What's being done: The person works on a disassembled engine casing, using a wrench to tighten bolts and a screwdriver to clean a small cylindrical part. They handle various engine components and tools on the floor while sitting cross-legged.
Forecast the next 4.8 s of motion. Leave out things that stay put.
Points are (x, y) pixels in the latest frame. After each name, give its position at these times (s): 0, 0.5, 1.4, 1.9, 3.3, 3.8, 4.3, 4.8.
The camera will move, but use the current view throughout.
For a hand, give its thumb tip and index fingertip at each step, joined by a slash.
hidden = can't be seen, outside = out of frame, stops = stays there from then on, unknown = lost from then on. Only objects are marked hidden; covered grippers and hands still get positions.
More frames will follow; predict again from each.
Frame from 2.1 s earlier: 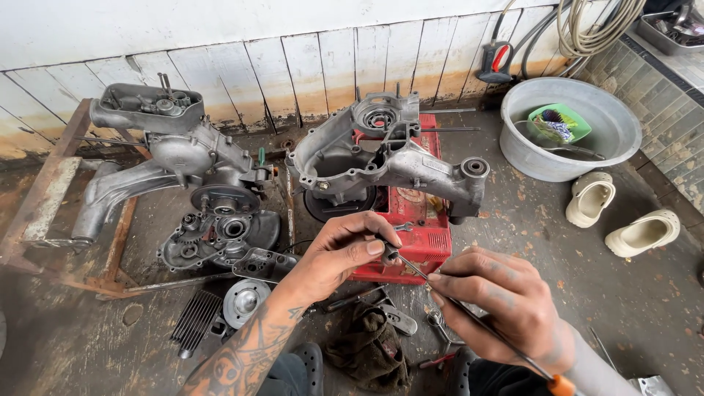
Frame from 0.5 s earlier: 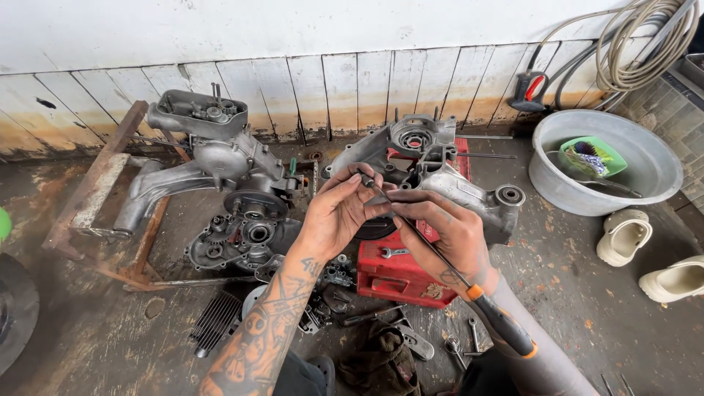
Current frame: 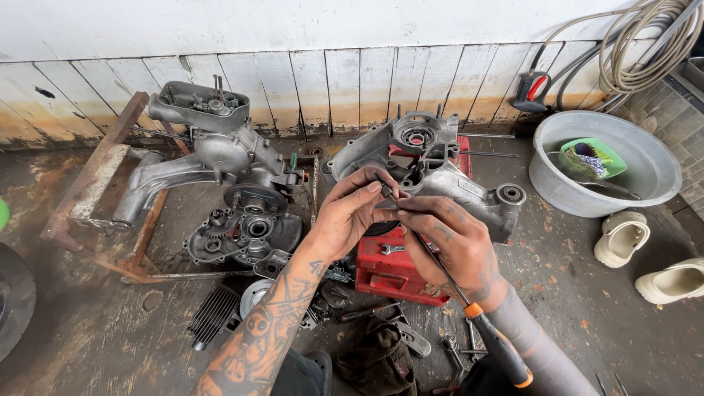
long screwdriver with black and orange handle: (462, 297) (543, 286) (535, 315) (542, 322) (512, 336) (542, 330) (526, 342) (541, 344)
small dark cylindrical metal part: (385, 189) (402, 209) (412, 213) (412, 214) (415, 212) (413, 207) (415, 210) (424, 216)
left hand: (378, 183)/(390, 181) (396, 198)/(411, 200) (409, 201)/(422, 200) (407, 201)/(422, 203) (411, 204)/(424, 203) (405, 203)/(429, 187) (405, 207)/(428, 190) (415, 215)/(434, 207)
right hand: (405, 218)/(399, 222) (439, 243)/(440, 243) (440, 242)/(435, 246) (446, 246)/(442, 252) (439, 251)/(432, 258) (449, 251)/(446, 257) (448, 253)/(437, 259) (453, 272)/(449, 261)

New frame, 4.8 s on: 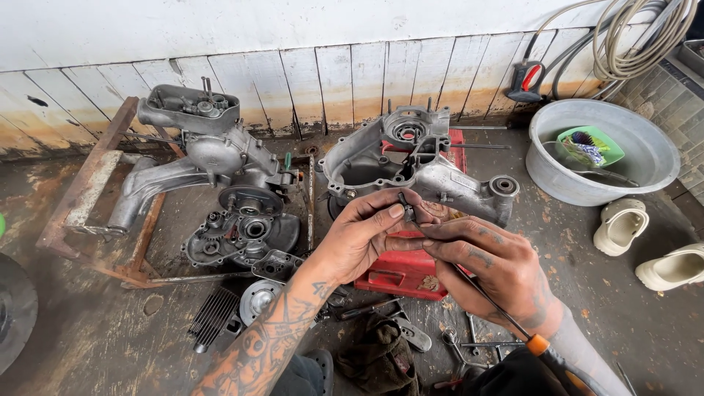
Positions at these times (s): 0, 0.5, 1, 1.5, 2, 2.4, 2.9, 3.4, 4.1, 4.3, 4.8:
long screwdriver with black and orange handle: (523, 331) (537, 311) (521, 320) (509, 325) (546, 312) (538, 320) (524, 328) (524, 338) (519, 350) (517, 350) (517, 339)
small dark cylindrical metal part: (407, 209) (394, 202) (398, 205) (404, 203) (392, 201) (397, 201) (400, 204) (399, 211) (402, 216) (403, 217) (413, 222)
left hand: (397, 209)/(417, 200) (385, 201)/(405, 183) (388, 205)/(409, 187) (396, 204)/(413, 190) (380, 201)/(400, 184) (383, 202)/(404, 188) (386, 205)/(407, 195) (387, 210)/(409, 201) (388, 215)/(412, 205) (390, 216)/(411, 206) (399, 221)/(415, 211)
right hand: (436, 263)/(431, 253) (433, 244)/(434, 247) (433, 242)/(427, 250) (433, 238)/(423, 246) (436, 246)/(441, 246) (438, 255)/(442, 246) (434, 252)/(436, 242) (433, 260)/(436, 253) (434, 274)/(432, 264) (435, 272)/(431, 260) (436, 262)/(430, 247)

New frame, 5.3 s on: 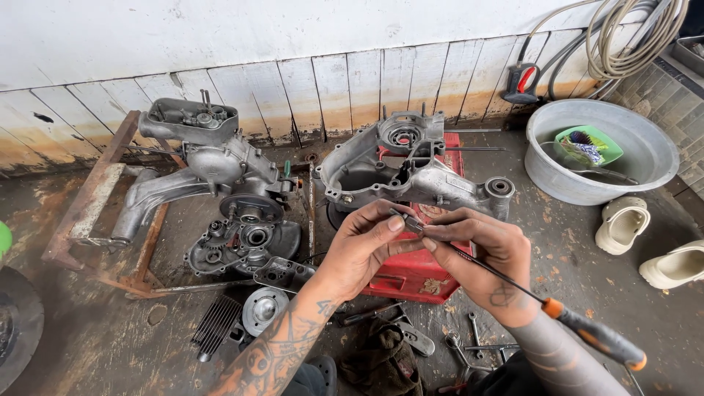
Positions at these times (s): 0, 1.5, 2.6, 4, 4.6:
long screwdriver with black and orange handle: (536, 297) (408, 197) (405, 203) (470, 187) (456, 214)
small dark cylindrical metal part: (411, 222) hidden (303, 165) (337, 188) (342, 206)
left hand: (400, 221)/(410, 212) (417, 256)/(432, 254) (293, 163)/(305, 151) (342, 196)/(337, 176) (348, 218)/(347, 202)
right hand: (423, 241)/(426, 239) (452, 212)/(416, 217) (422, 220)/(413, 206) (466, 222)/(450, 208) (482, 232)/(470, 213)

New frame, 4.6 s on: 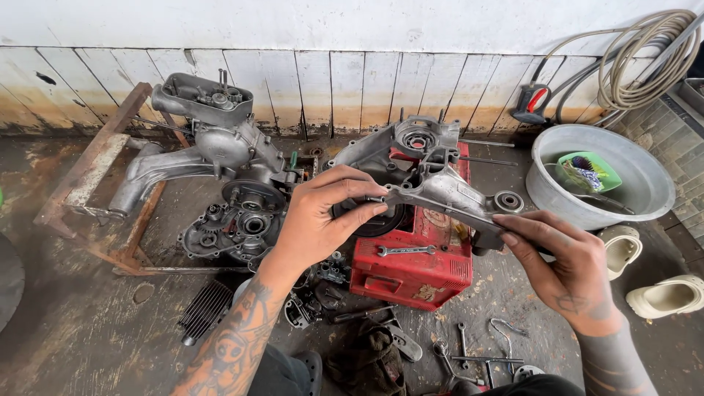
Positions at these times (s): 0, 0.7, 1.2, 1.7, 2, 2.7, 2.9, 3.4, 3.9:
long screwdriver with black and orange handle: (484, 219) (485, 232) (480, 254) (476, 259) (477, 262) (489, 258) (485, 259) (480, 261) (477, 261)
small dark cylindrical metal part: (376, 198) (378, 214) hidden hidden hidden (393, 228) (394, 231) (385, 227) (382, 224)
left hand: (380, 211)/(383, 194) (387, 223)/(391, 213) (389, 236)/(392, 230) (390, 229)/(379, 237) (390, 232)/(386, 229) (392, 242)/(400, 230) (395, 246)/(400, 234) (396, 247)/(399, 232) (388, 233)/(395, 228)
right hand: (508, 239)/(499, 219) (515, 244)/(504, 229) (508, 269)/(498, 258) (502, 277)/(493, 255) (506, 284)/(493, 273) (507, 275)/(493, 252) (508, 278)/(491, 252) stops

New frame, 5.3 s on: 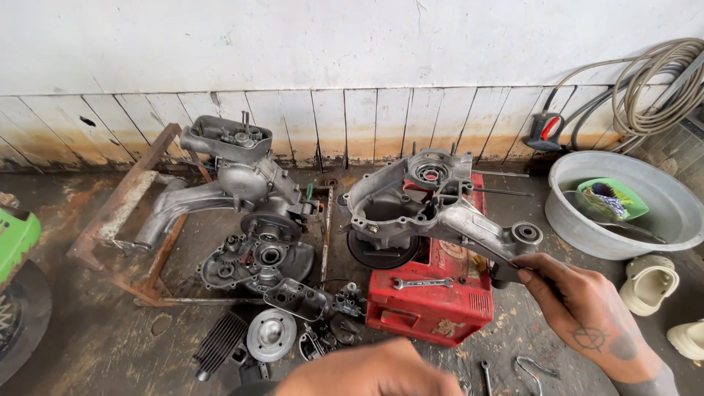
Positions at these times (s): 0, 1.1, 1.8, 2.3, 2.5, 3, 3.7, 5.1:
small dark cylindrical metal part: hidden (418, 284) (417, 289) (418, 273) (410, 257) (384, 245) (379, 248) (377, 263)
left hand: (446, 378)/outside (415, 299)/(425, 275) (414, 303)/(421, 288) (416, 287)/(422, 269) (400, 271)/(406, 247) (370, 244)/(381, 224) (368, 243)/(377, 231) (370, 244)/(381, 241)
right hand: (529, 281)/(519, 265) (527, 284)/(518, 268) (528, 284)/(518, 268) (527, 283)/(515, 268) (526, 283)/(516, 269) (527, 285)/(515, 270) (523, 287)/(513, 273) (516, 289)/(506, 276)

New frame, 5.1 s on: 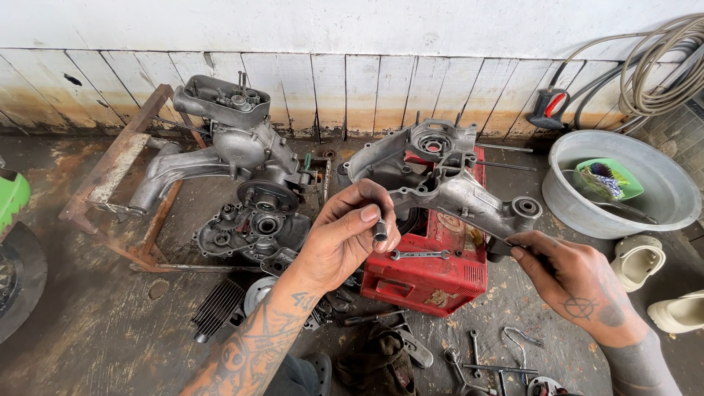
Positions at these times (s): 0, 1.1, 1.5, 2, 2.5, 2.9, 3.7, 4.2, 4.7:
long screwdriver with black and orange handle: (496, 236) (494, 238) (494, 239) (500, 239) (496, 274) (503, 271) (483, 263) (519, 241) (493, 264)
small dark cylindrical metal part: (381, 230) (379, 232) (378, 233) (378, 228) (400, 224) (414, 231) (423, 222) (407, 209) (424, 223)
left hand: (373, 210)/(384, 207) (371, 216)/(383, 207) (373, 216)/(385, 207) (372, 211)/(384, 206) (390, 216)/(396, 206) (409, 228)/(409, 217) (413, 227)/(413, 210) (395, 213)/(401, 187) (408, 230)/(419, 195)
right hand: (520, 259)/(511, 247) (520, 260)/(510, 247) (521, 261)/(510, 248) (525, 262)/(518, 244) (515, 293)/(505, 272) (519, 287)/(522, 272) (502, 283)/(495, 270) (538, 263)/(532, 258) (511, 283)/(508, 273)

